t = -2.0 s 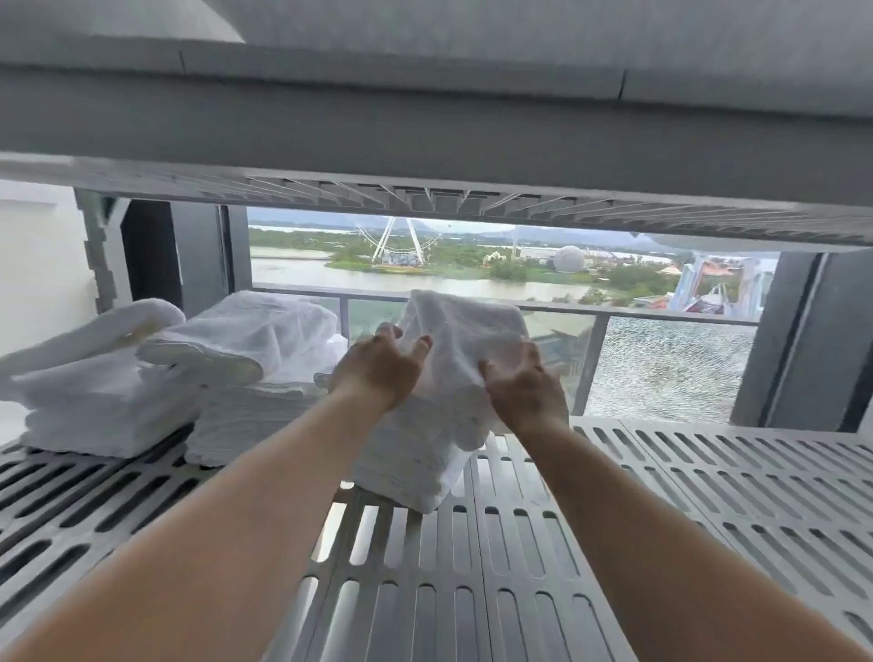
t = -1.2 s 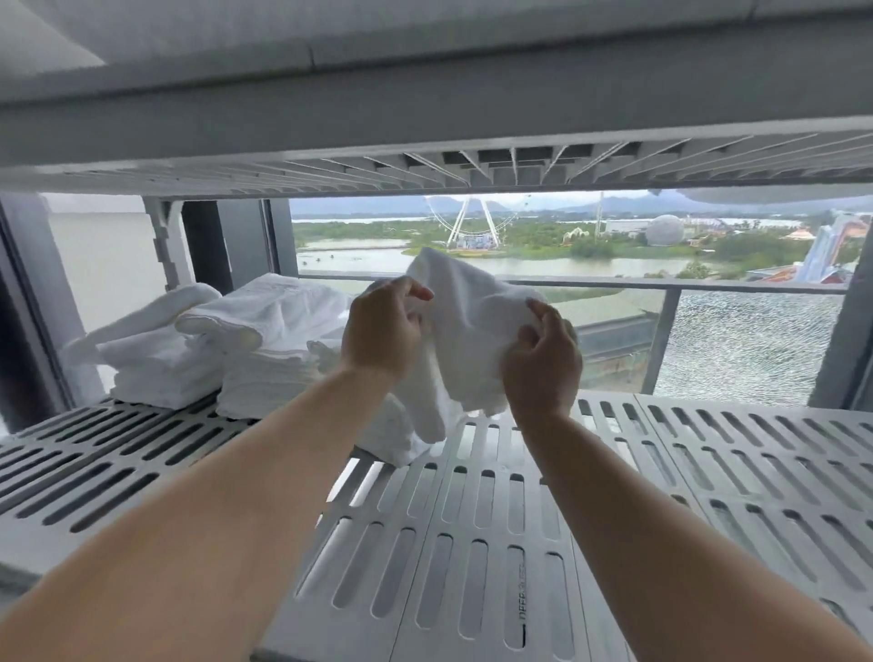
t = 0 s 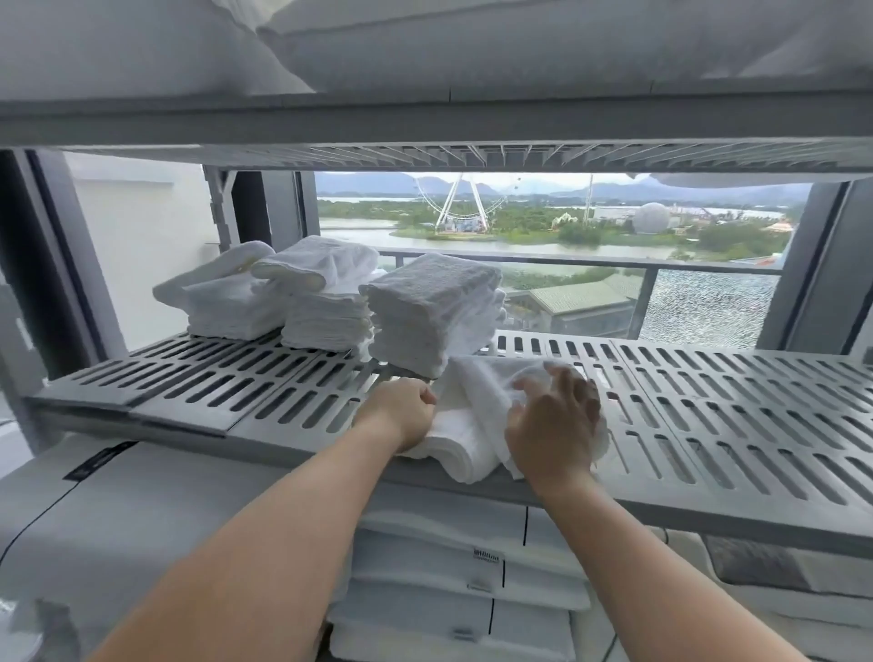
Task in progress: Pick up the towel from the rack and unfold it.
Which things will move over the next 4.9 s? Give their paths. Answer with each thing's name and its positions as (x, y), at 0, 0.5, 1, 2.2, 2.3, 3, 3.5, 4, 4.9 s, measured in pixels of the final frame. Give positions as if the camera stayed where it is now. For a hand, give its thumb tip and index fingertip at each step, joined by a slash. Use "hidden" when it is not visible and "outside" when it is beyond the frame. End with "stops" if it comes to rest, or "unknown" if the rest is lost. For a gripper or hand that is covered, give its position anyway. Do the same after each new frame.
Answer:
white towel: (484, 410) (560, 409) stops
white towel: (316, 263) (316, 263) (318, 263) (291, 257) (287, 258) (292, 388) (310, 409) (314, 400) (314, 400)
white towel: (214, 270) (214, 270) (214, 270) (214, 270) (214, 270) (214, 270) (214, 270) (240, 269) (264, 269)
left hand: (429, 403)/(436, 405) (319, 345)/(323, 341) (271, 284)/(261, 254) (233, 237)/(243, 225) (223, 236)/(234, 222) (226, 327)/(239, 312) (219, 310)/(217, 338) (166, 275)/(164, 252) (165, 278)/(171, 267)
right hand: (523, 407)/(519, 386) (373, 341)/(374, 334) (301, 286)/(319, 253) (297, 265)/(284, 227) (290, 269)/(274, 227) (313, 340)/(298, 304) (334, 309)/(313, 294) (228, 281)/(229, 287) (232, 300)/(237, 298)

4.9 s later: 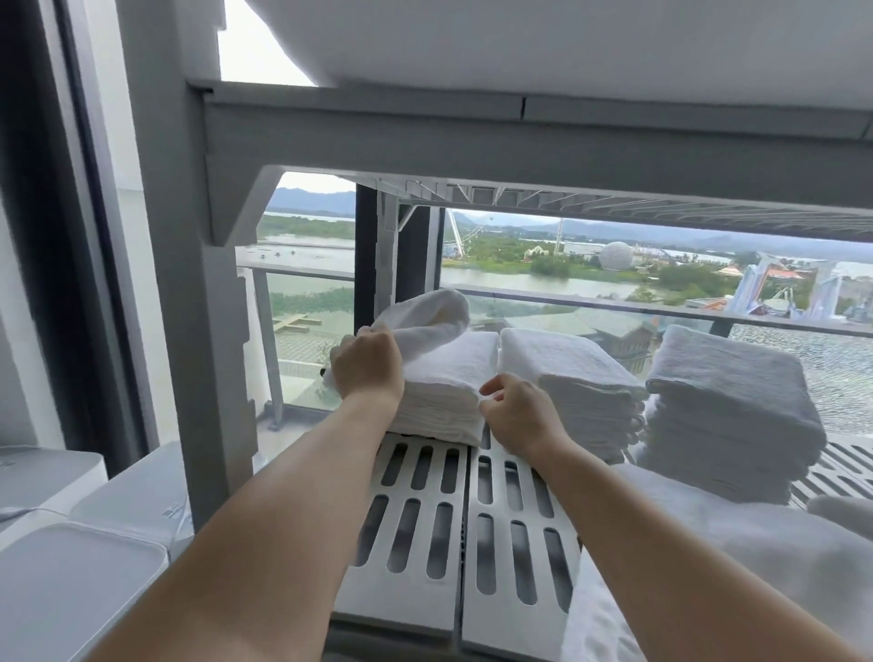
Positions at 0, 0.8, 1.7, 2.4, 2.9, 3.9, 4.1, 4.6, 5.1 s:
white towel: (846, 516) (846, 516) (846, 516) (773, 531) (766, 518) (823, 503) (813, 501) (795, 493) (788, 482)
white towel: (416, 325) (476, 442) (403, 464) (411, 432) (411, 432) hidden hidden hidden hidden
left hand: (373, 355)/(373, 337) (575, 446)/(539, 421) (625, 475)/(588, 486) outside outside outside outside outside outside
right hand: (489, 396)/(483, 390) (563, 432)/(537, 454) (683, 520)/(658, 520) outside outside outside outside outside outside

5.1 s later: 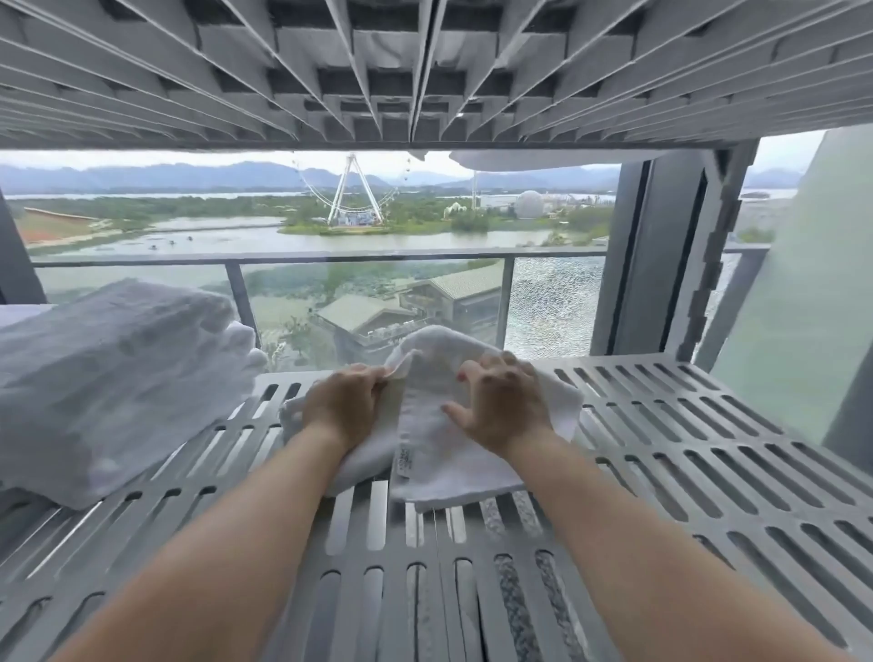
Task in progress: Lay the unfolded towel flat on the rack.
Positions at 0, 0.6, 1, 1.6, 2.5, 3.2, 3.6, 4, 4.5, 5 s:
white towel: (434, 416) (465, 409) (476, 405) (462, 445) (486, 523) (480, 477) (438, 463) (439, 430) (447, 443) (411, 456)
left hand: (378, 374)/(389, 377) (422, 368)/(421, 370) (468, 454)/(473, 439) (349, 511)/(359, 509) (563, 584)/(565, 525) (362, 471)/(377, 466) (391, 460)/(361, 448) (380, 361)/(380, 319) (401, 375)/(390, 368) (530, 446)/(522, 430)
right hand: (450, 401)/(465, 381) (520, 360)/(522, 365) (507, 390)/(501, 384) (558, 485)/(546, 483) (695, 547)/(649, 518) (590, 443)/(568, 426) (536, 406)/(537, 393) (504, 343)/(508, 314) (486, 368)/(488, 371) (549, 414)/(544, 415)

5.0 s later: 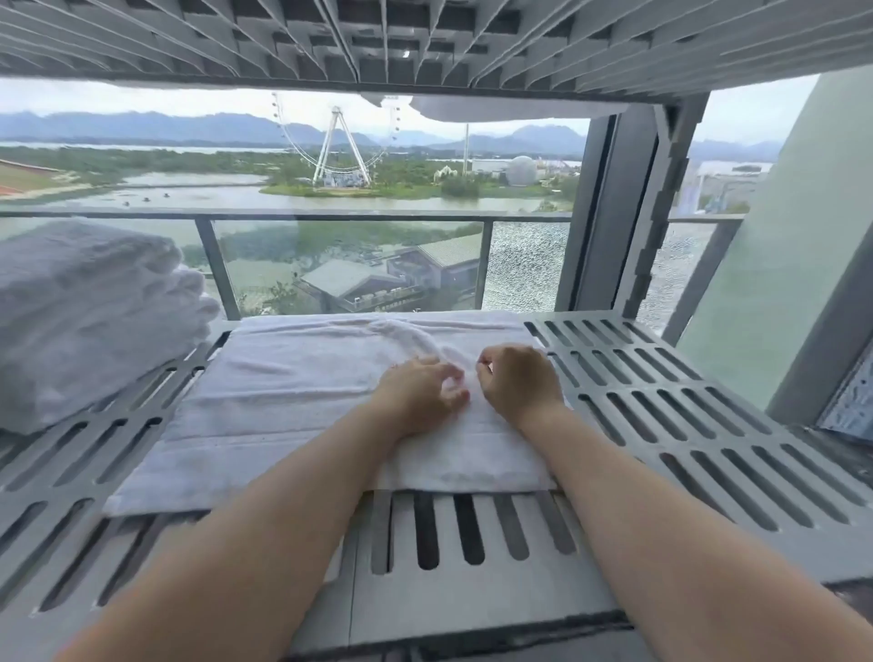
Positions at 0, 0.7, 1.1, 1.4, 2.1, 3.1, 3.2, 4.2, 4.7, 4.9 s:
white towel: (355, 396) (401, 415) (392, 404) (392, 405) (392, 408) (395, 404) (397, 405) (394, 406) (351, 406) (346, 404)
left hand: (466, 387)/(462, 374) (546, 427)/(552, 429) (517, 290)/(513, 292) (546, 411)/(543, 410) (577, 434)/(572, 436) (571, 439)/(548, 436) (573, 440)/(550, 437) (164, 476)/(183, 477) (143, 499)/(171, 474) (153, 430)/(160, 429)
right hand: (485, 358)/(483, 360) (630, 441)/(606, 432) (589, 459)/(568, 436) (600, 458)/(570, 436) (600, 430)/(595, 426) (595, 439)/(583, 437) (597, 437)/(582, 444) (237, 476)/(238, 453) (177, 476)/(184, 478) (176, 450)/(188, 451)

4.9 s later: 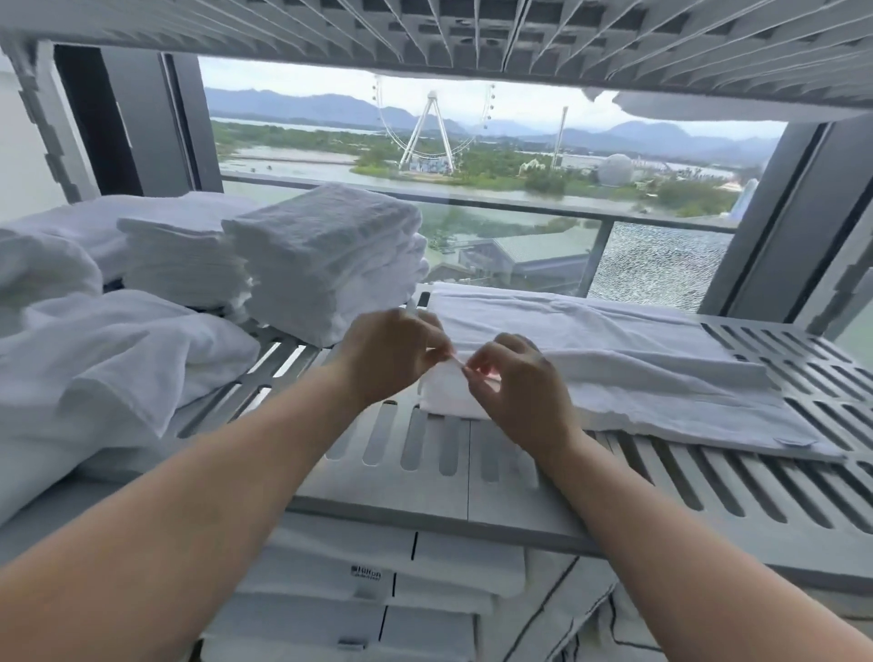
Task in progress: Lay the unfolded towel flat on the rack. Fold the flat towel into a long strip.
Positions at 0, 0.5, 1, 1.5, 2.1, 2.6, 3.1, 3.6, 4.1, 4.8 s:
white towel: (600, 362) (593, 362) (596, 363) (590, 360) (621, 367) (649, 373) (629, 365) (589, 332) (582, 300) (619, 318)
left hand: (449, 356)/(448, 356) (445, 402)/(452, 396) (432, 387)/(435, 388) (449, 380)/(440, 372) (469, 376)/(471, 375) (466, 398)/(454, 398) (499, 382)/(493, 378) (512, 322)/(511, 328) (457, 276)/(469, 278) (453, 329)/(468, 315)
right hand: (469, 374)/(475, 376) (466, 407)/(470, 410) (451, 412)/(451, 414) (471, 372)/(477, 385) (698, 427)/(671, 388) (846, 453)/(804, 444) (806, 433)/(782, 434) (683, 335)/(673, 338) (724, 332)/(716, 316) (779, 384)/(776, 348)

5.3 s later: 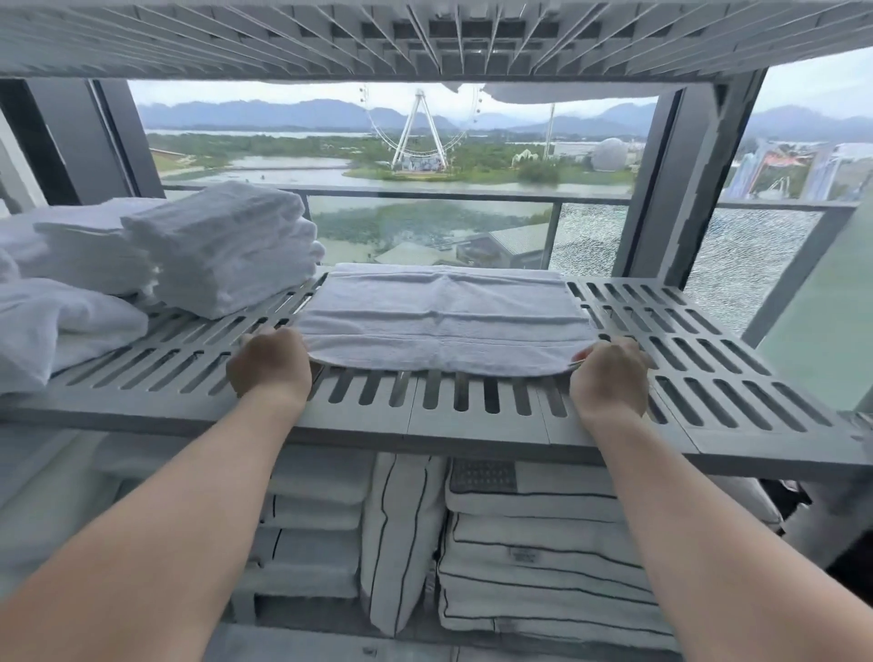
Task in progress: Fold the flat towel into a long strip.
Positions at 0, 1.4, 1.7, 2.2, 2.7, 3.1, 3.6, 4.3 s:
white towel: (443, 318) (449, 350) (446, 349) (438, 337) (441, 332) (436, 341) (436, 354) (434, 355)
left hand: (272, 355)/(290, 354) (446, 310)/(446, 300) (385, 270)/(376, 279) (387, 260)/(386, 260) (387, 254)/(389, 260) (372, 257)/(374, 259) (354, 315)/(364, 318) (347, 322)/(362, 325)
right hand: (598, 369)/(580, 367) (499, 303)/(479, 308) (532, 277)/(535, 278) (497, 266)/(484, 259) (501, 260)/(495, 259) (509, 259)/(509, 258) (521, 324)/(513, 322) (514, 328)/(525, 339)

